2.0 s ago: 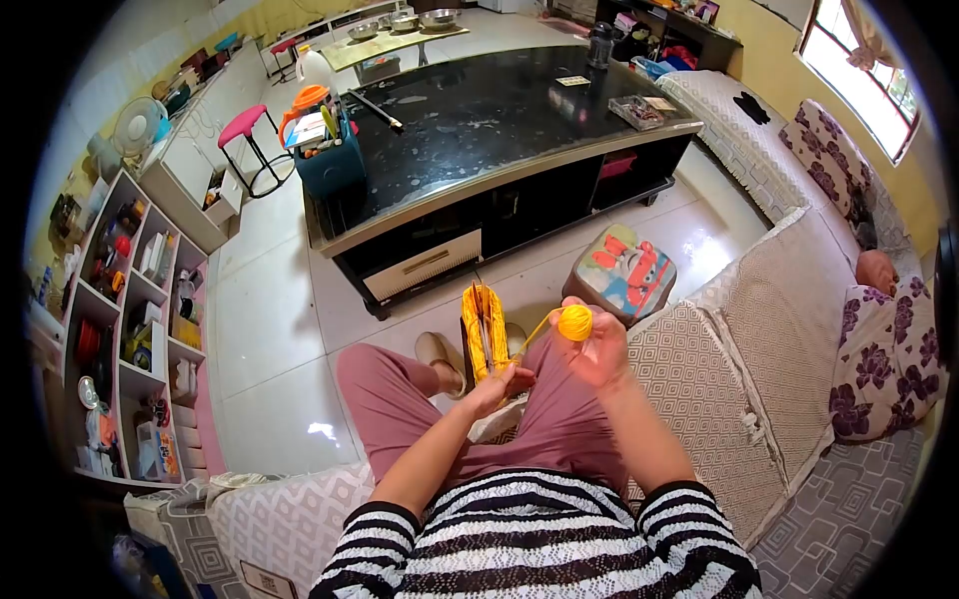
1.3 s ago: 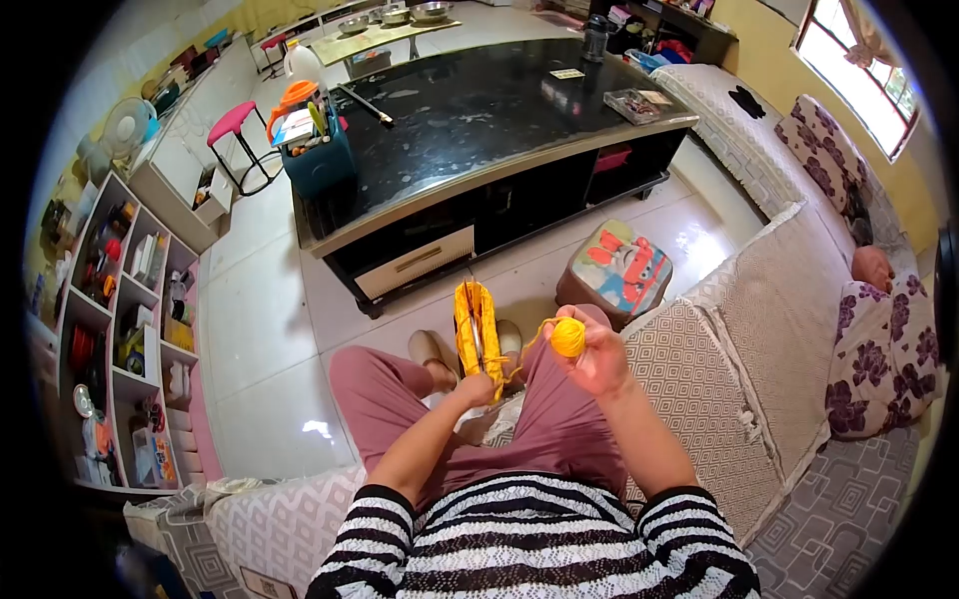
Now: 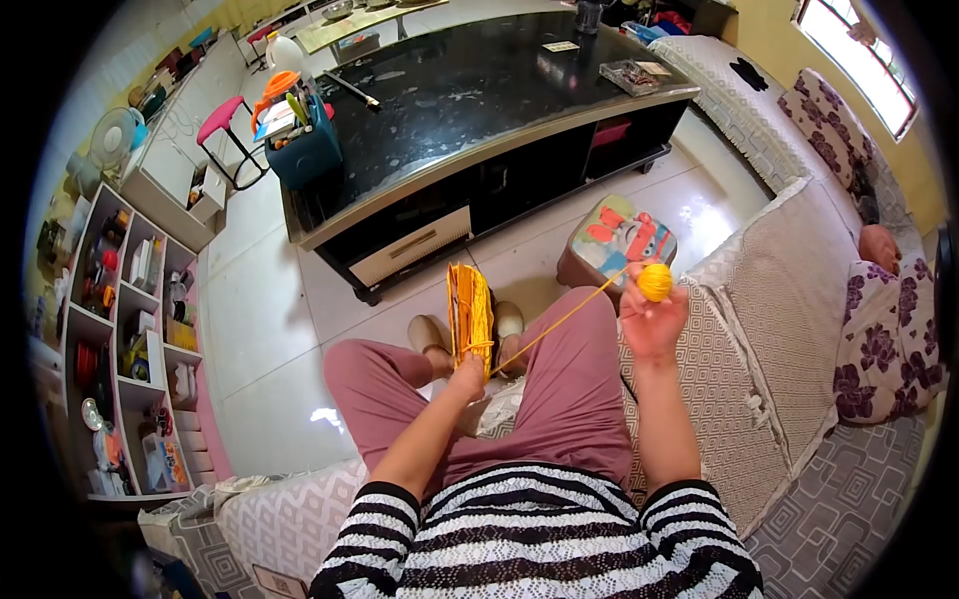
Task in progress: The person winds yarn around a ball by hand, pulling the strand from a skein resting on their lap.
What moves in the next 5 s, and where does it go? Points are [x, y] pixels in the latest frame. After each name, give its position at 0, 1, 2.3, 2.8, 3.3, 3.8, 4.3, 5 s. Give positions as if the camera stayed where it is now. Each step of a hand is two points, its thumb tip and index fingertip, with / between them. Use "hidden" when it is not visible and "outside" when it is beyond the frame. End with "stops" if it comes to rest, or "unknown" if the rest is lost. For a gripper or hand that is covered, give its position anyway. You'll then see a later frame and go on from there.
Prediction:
yellow yarn ball: [655, 282] [721, 290] [510, 333] [526, 329] [534, 319] [520, 314] [509, 288] [488, 302]
left hand: [481, 384]/[478, 362] [351, 210]/[367, 217] [516, 370]/[512, 370] [522, 359]/[521, 361] [522, 337]/[519, 337] [515, 329]/[515, 329] [501, 308]/[504, 309] [482, 328]/[481, 332]
right hand: [675, 286]/[648, 263] [746, 294]/[718, 265] [510, 336]/[514, 316] [531, 330]/[534, 308] [543, 322]/[539, 299] [528, 314]/[529, 291] [518, 291]/[515, 269] [489, 305]/[488, 287]

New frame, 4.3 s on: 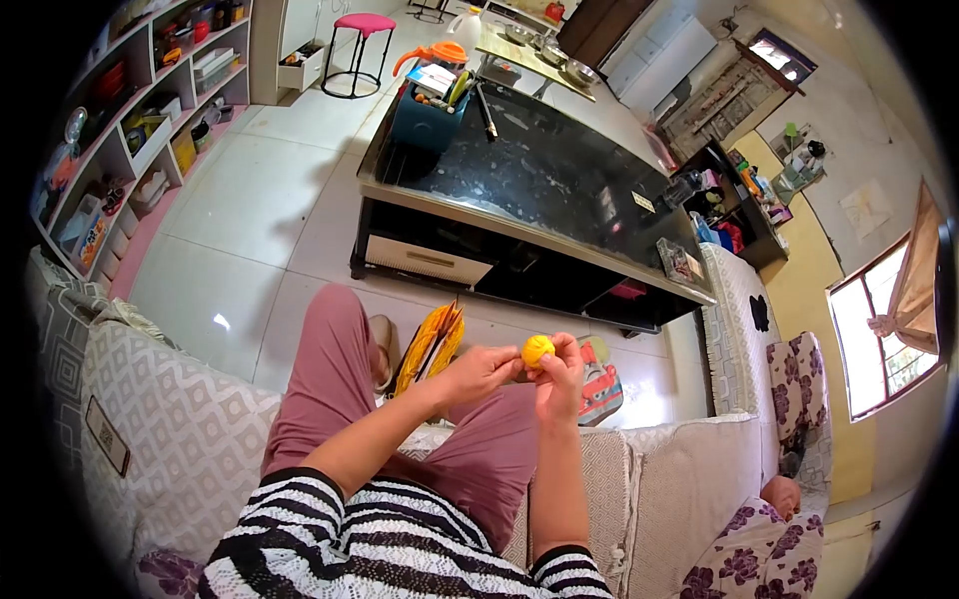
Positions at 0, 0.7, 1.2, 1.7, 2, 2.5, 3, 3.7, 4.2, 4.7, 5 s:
yellow yarn ball: [538, 352] [506, 350] [490, 376] [525, 356] [523, 364] [507, 359] [499, 363] [505, 347] [500, 367] [486, 386] [514, 350]
left hand: [517, 361]/[514, 364] [500, 366]/[492, 368] [484, 344]/[483, 358] [505, 378]/[497, 387] [495, 360]/[488, 370] [487, 352]/[480, 363] [484, 347]/[479, 356] [493, 361]/[490, 370] [487, 353]/[483, 363] [489, 355]/[485, 364] [495, 369]/[491, 377]
right hand: [545, 358]/[550, 342] [505, 353]/[513, 340] [506, 376]/[496, 357] [525, 361]/[538, 346] [529, 374]/[528, 354] [518, 365]/[521, 345] [509, 367]/[515, 346] [515, 349]/[516, 331] [508, 374]/[502, 354] [491, 388]/[494, 368] [523, 355]/[530, 337]

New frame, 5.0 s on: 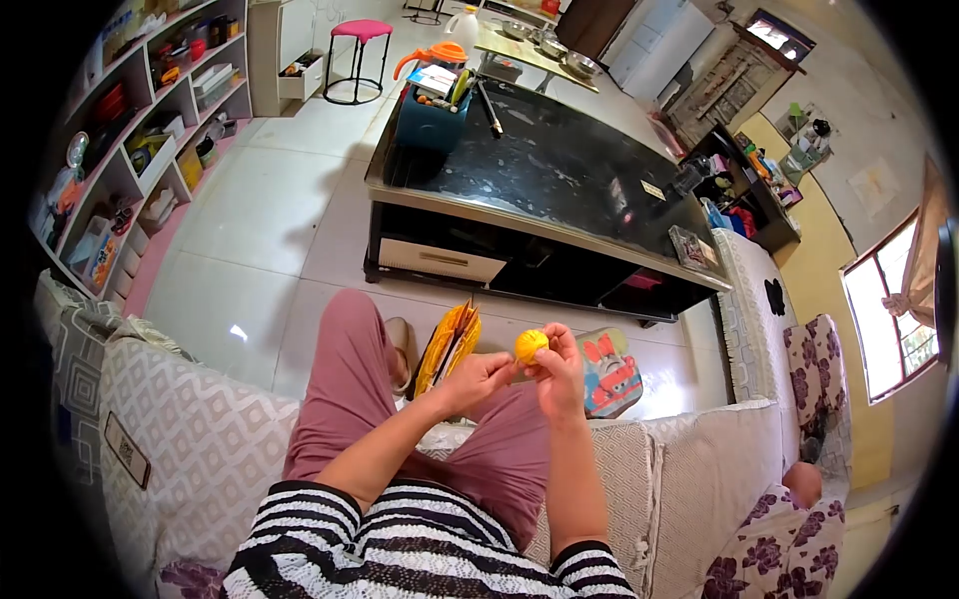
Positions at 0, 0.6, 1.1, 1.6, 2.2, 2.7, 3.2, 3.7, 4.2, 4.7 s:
yellow yarn ball: [530, 346] [528, 351] [511, 381] [508, 364] [514, 370] [519, 346] [536, 341] [510, 367] [558, 345] [529, 349]
left hand: [512, 365]/[508, 373] [507, 363]/[502, 367] [510, 353]/[507, 361] [500, 350]/[496, 359] [513, 365]/[505, 372] [516, 363]/[505, 375] [508, 357]/[500, 369] [498, 384]/[490, 386] [503, 371]/[492, 382] [505, 365]/[498, 373]
right hand: [539, 350]/[546, 332] [532, 358]/[539, 337] [518, 386]/[515, 361] [506, 370]/[513, 353] [510, 371]/[519, 350] [517, 352]/[531, 339] [551, 347]/[550, 326] [513, 366]/[521, 353] [571, 349]/[568, 331] [532, 363]/[540, 341]

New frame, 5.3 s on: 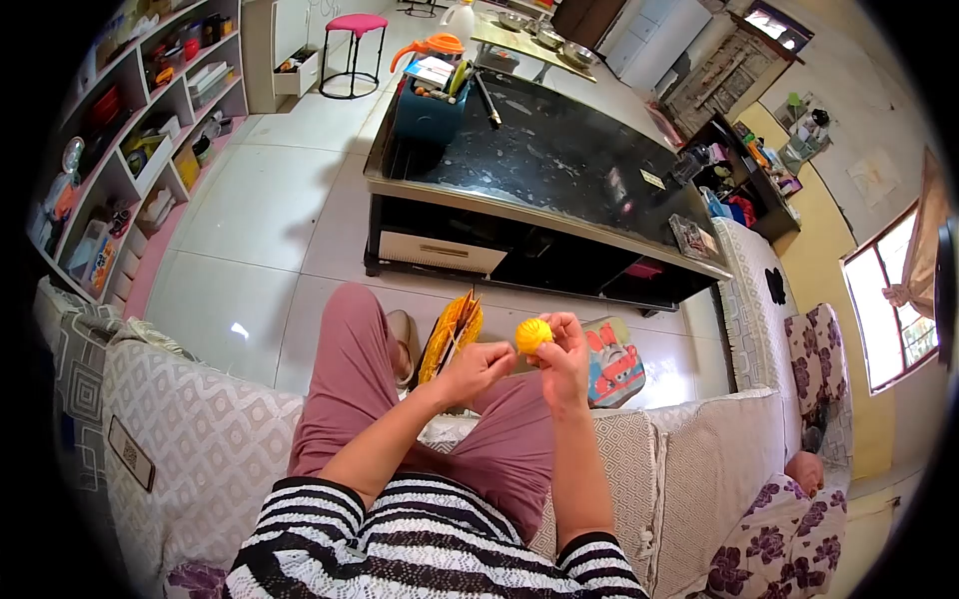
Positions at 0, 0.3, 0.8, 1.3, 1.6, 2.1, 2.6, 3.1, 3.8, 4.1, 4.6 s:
yellow yarn ball: [533, 335] [506, 366] [524, 342] [535, 330] [506, 371] [529, 342] [538, 335] [515, 370] [534, 350] [532, 353] [517, 374]
right hand: [540, 344]/[552, 326] [510, 373]/[516, 351] [522, 349]/[531, 327] [537, 338]/[548, 319] [510, 377]/[510, 353] [532, 347]/[545, 331] [540, 340]/[554, 322] [516, 372]/[521, 349] [530, 357]/[540, 337] [536, 361]/[541, 336] [524, 381]/[527, 354]

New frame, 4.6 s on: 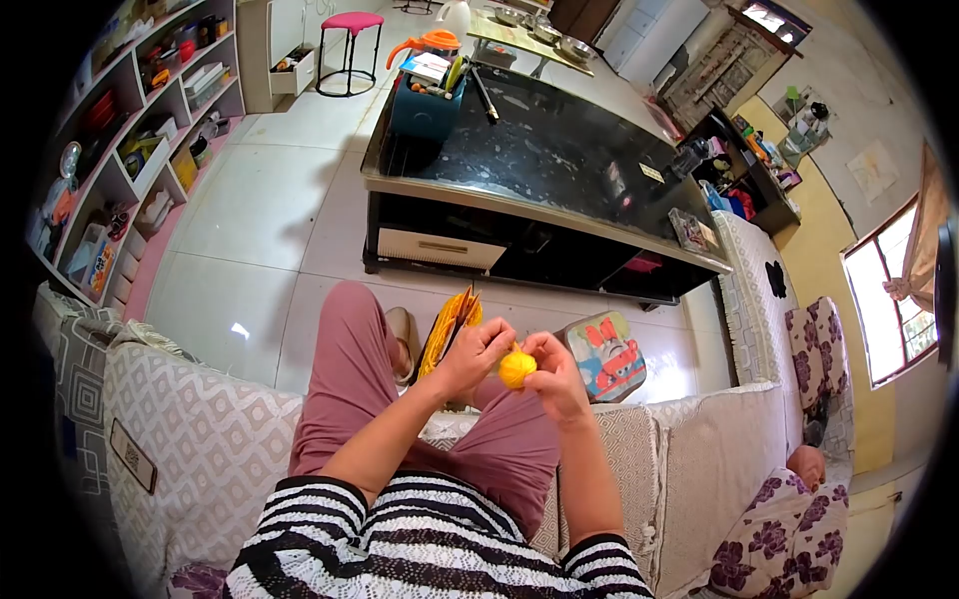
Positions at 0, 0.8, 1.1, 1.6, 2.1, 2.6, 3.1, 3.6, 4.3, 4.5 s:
yellow yarn ball: [517, 370] [535, 340] [522, 354] [537, 332] [540, 331] [530, 351] [520, 362] [522, 360] [527, 350] [525, 361]
left hand: [512, 338]/[508, 345] [522, 357]/[518, 363] [515, 344]/[512, 351] [526, 361]/[513, 370] [527, 367]/[522, 369] [513, 338]/[509, 343] [507, 332]/[504, 337] [521, 349]/[515, 356] [524, 360]/[519, 365] [509, 338]/[508, 345]
right hand: [523, 376]/[526, 349] [543, 343]/[553, 327] [520, 362]/[530, 343] [533, 339]/[549, 320] [542, 336]/[555, 320] [533, 362]/[537, 338] [525, 370]/[527, 343] [520, 364]/[528, 343] [522, 359]/[531, 342] [530, 373]/[530, 347]

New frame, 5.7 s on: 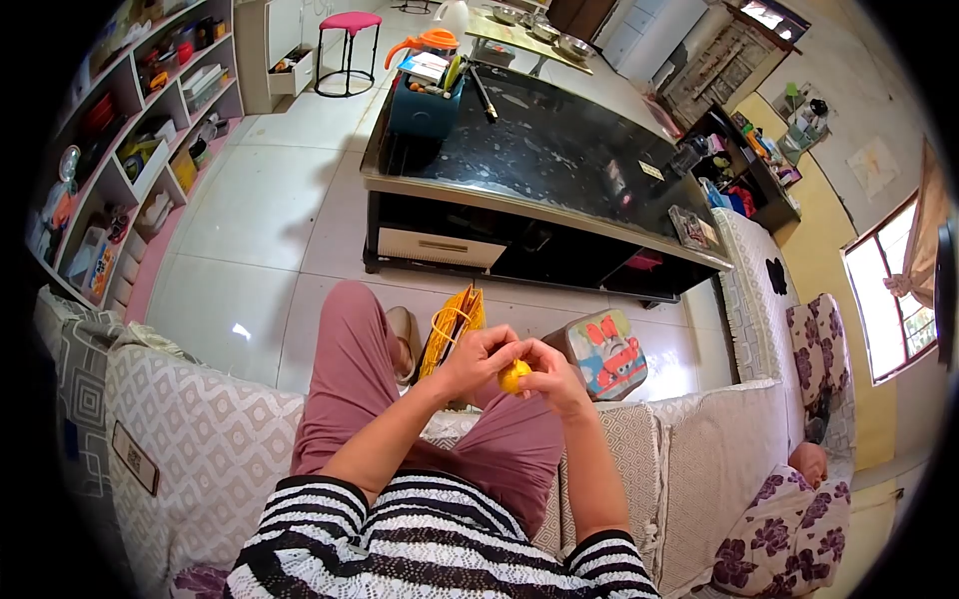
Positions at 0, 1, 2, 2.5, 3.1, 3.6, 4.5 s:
yellow yarn ball: [514, 376] [540, 342] [510, 369] [548, 324] [544, 326] [542, 321] [515, 366]
left hand: [520, 349]/[515, 356] [514, 342]/[509, 347] [513, 340]/[507, 347] [531, 366]/[522, 372] [531, 366]/[522, 371] [532, 369]/[521, 370] [508, 336]/[504, 343]
right hand: [517, 381]/[513, 357] [552, 348]/[542, 325] [516, 373]/[516, 347] [553, 331]/[563, 309] [545, 335]/[554, 315] [550, 324]/[560, 304] [529, 372]/[526, 346]

